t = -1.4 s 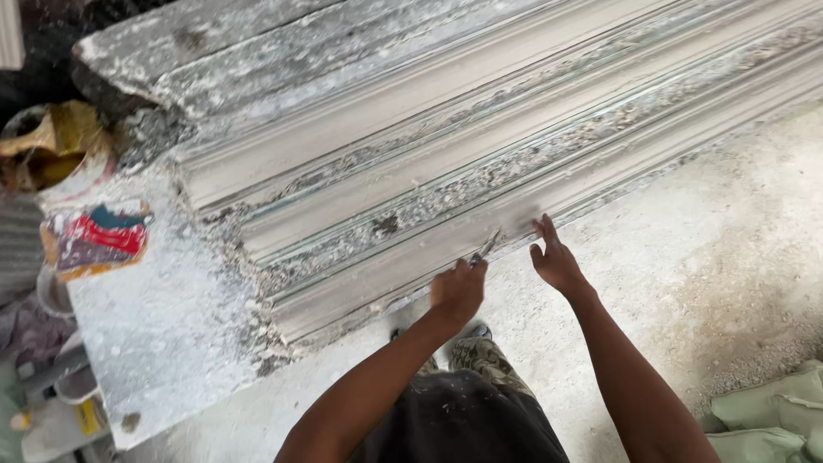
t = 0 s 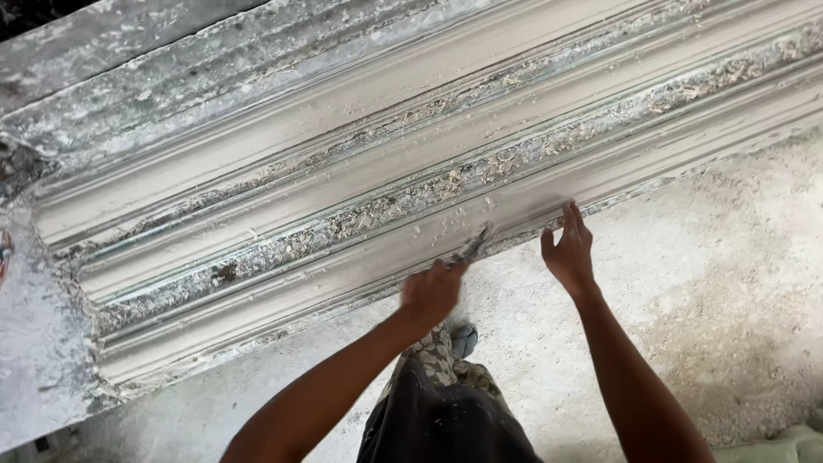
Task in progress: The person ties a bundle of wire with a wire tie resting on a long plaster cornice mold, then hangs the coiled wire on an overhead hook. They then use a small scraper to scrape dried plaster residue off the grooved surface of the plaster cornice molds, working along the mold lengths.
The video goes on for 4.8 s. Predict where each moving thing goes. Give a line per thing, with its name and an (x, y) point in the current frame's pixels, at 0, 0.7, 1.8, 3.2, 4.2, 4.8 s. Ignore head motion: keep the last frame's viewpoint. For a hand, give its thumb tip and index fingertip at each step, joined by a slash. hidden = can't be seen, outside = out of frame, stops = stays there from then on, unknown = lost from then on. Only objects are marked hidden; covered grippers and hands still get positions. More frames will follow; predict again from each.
small metal scraper: (472, 247) (503, 243) (660, 175) (766, 142) outside outside
left hand: (454, 283)/(464, 263) (485, 273)/(496, 256) (652, 195)/(648, 189) (768, 169)/(764, 155) outside outside
right hand: (543, 226)/(564, 197) (594, 229)/(612, 200) (736, 176)/(745, 153) outside outside outside

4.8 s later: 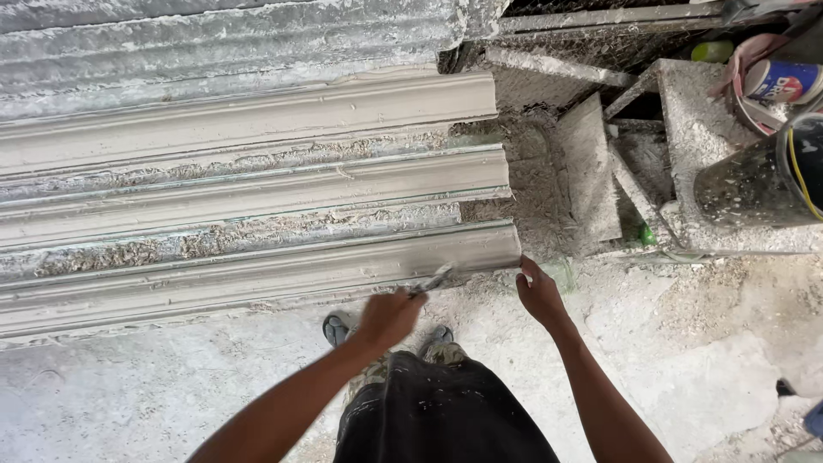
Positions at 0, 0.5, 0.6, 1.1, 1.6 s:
small metal scraper: (432, 282) (443, 279) (451, 278) (479, 283) (519, 272)
left hand: (412, 309)/(424, 296) (430, 303)/(440, 295) (446, 306)/(452, 299) (471, 309)/(479, 301) (506, 298)/(511, 293)
right hand: (514, 269)/(516, 245) (513, 272)/(513, 248) (514, 273)/(513, 249) (518, 280)/(518, 265) (529, 284)/(530, 276)

